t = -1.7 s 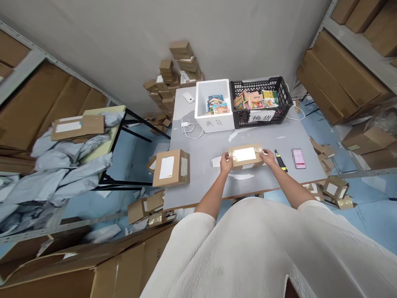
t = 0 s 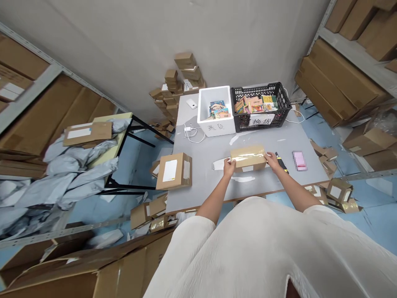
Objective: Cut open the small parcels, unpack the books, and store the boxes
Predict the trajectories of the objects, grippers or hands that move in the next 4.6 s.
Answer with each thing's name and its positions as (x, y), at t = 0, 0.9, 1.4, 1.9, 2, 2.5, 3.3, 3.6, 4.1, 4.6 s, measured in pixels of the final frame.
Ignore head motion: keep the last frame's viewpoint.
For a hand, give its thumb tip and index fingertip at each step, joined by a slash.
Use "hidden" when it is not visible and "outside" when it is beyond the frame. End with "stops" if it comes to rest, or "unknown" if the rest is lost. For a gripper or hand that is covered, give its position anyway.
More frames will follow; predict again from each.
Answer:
small taped cardboard parcel: (248, 158) (236, 156) (229, 156) (253, 152) (253, 153) (240, 153) (245, 159) stops
left hand: (235, 158)/(230, 158) (243, 158)/(242, 154) (220, 163)/(221, 154) (244, 158)/(245, 151) (243, 159)/(244, 151) (232, 157)/(228, 150) (232, 167)/(230, 159) (235, 167)/(239, 163) (236, 170)/(239, 163) (236, 170)/(238, 164)
right hand: (264, 153)/(265, 153) (252, 153)/(250, 151) (237, 157)/(241, 152) (261, 152)/(265, 147) (260, 152)/(263, 149) (257, 153)/(255, 153) (260, 162)/(261, 156) (267, 160)/(264, 159) (280, 165)/(279, 163) (279, 167)/(279, 164)

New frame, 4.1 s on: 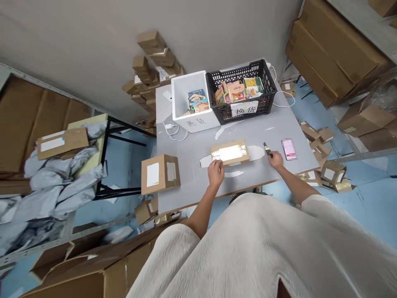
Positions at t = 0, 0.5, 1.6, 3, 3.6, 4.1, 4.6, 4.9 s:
black and yellow utility knife: (269, 152) (269, 152) (226, 153) (255, 146) (263, 149) (260, 152) (259, 160) (259, 162)
left hand: (221, 168)/(224, 161) (221, 168)/(223, 161) (222, 171)/(226, 161) (225, 168)/(226, 158) (240, 162)/(239, 152) (238, 165)/(238, 154) stops
right hand: (269, 156)/(269, 154) (268, 158)/(269, 154) (228, 155)/(228, 153) (256, 148)/(256, 149) (265, 152)/(263, 152) (260, 153)/(259, 155) (252, 160)/(258, 163) (252, 161)/(257, 164)

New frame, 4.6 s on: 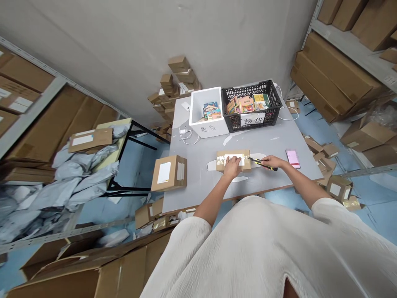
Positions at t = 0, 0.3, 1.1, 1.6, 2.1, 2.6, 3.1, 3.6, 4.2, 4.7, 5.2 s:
black and yellow utility knife: (264, 164) (264, 166) (261, 163) (260, 161) (264, 158) (263, 152) (245, 151) (248, 158) (255, 154) stops
left hand: (241, 170)/(241, 160) (241, 170)/(242, 160) (239, 159)/(242, 151) (241, 157)/(243, 150) (240, 159)/(242, 151) (240, 167)/(236, 156) (231, 169)/(229, 164) (231, 160)/(230, 155) (239, 171)/(244, 154) (237, 170)/(241, 158) (237, 170)/(241, 160)
right hand: (258, 164)/(263, 167) (258, 165)/(262, 168) (261, 165)/(257, 161) (259, 163)/(256, 159) (265, 161)/(262, 156) (264, 155)/(261, 151) (246, 154)/(245, 151) (247, 161)/(248, 160) (253, 155)/(253, 154) (253, 157)/(254, 161) (255, 157)/(255, 158)

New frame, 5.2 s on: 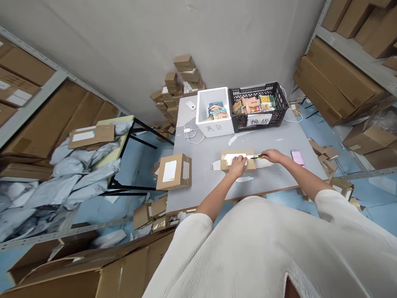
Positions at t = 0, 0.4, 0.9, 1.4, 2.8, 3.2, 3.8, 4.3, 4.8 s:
black and yellow utility knife: (261, 156) (263, 161) (266, 159) (266, 163) (259, 157) (261, 152) (261, 159) (262, 151) (251, 154)
left hand: (244, 170)/(247, 160) (244, 169)/(247, 160) (243, 159)/(245, 150) (244, 160)/(245, 151) (237, 170)/(230, 157) (235, 166)/(229, 158) (235, 170)/(229, 160) (230, 160)/(227, 157) (235, 165)/(231, 161)
right hand: (262, 157)/(261, 158) (263, 162)/(267, 165) (266, 158)/(266, 161) (265, 165)/(262, 161) (258, 160)/(258, 157) (259, 155)/(260, 153) (259, 161)/(261, 160) (260, 152)/(261, 151) (251, 155)/(248, 155)

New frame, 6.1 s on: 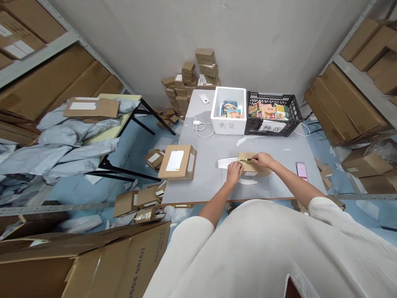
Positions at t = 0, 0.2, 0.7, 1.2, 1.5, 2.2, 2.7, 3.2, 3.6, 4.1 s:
black and yellow utility knife: (252, 160) (256, 160) (272, 162) (282, 162) (280, 163) (275, 162) (281, 172) (283, 173) (282, 169) (276, 167)
left hand: (243, 167)/(244, 168) (243, 167)/(244, 168) (242, 167)/(243, 168) (253, 171)/(256, 164) (257, 173)/(260, 165) (255, 174)/(258, 165) (256, 175)/(259, 166) (256, 173)/(260, 162) (256, 163)/(260, 155) (257, 161)/(260, 153)
right hand: (252, 160)/(253, 163) (256, 161)/(258, 164) (272, 163)/(276, 165) (283, 164)/(286, 167) (282, 164)/(283, 168) (277, 163)/(276, 164) (278, 172)/(282, 176) (279, 171)/(282, 176) (280, 170)/(276, 168) (277, 170)/(274, 165)

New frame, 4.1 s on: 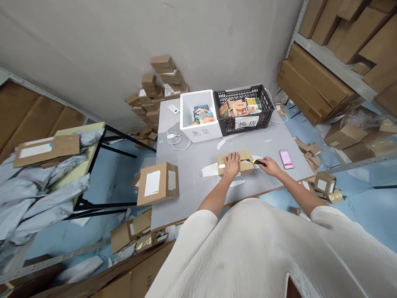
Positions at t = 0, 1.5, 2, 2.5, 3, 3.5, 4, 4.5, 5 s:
black and yellow utility knife: (259, 162) (242, 153) (244, 160) (247, 158) (251, 161) (256, 158) (253, 156) (263, 165) (258, 158)
left hand: (238, 161)/(240, 152) (234, 173)/(233, 164) (229, 172)/(229, 165) (242, 166)/(236, 157) (231, 174)/(238, 160) (236, 171)/(240, 161) (237, 172)/(240, 162) (237, 171)/(239, 162) (234, 161)/(236, 152)
right hand: (260, 165)/(256, 160) (243, 157)/(242, 154) (245, 163)/(246, 160) (246, 161)/(248, 161) (249, 160)/(249, 161) (256, 159)/(258, 161) (255, 156)/(253, 156) (259, 166)/(260, 167) (259, 159)/(259, 162)

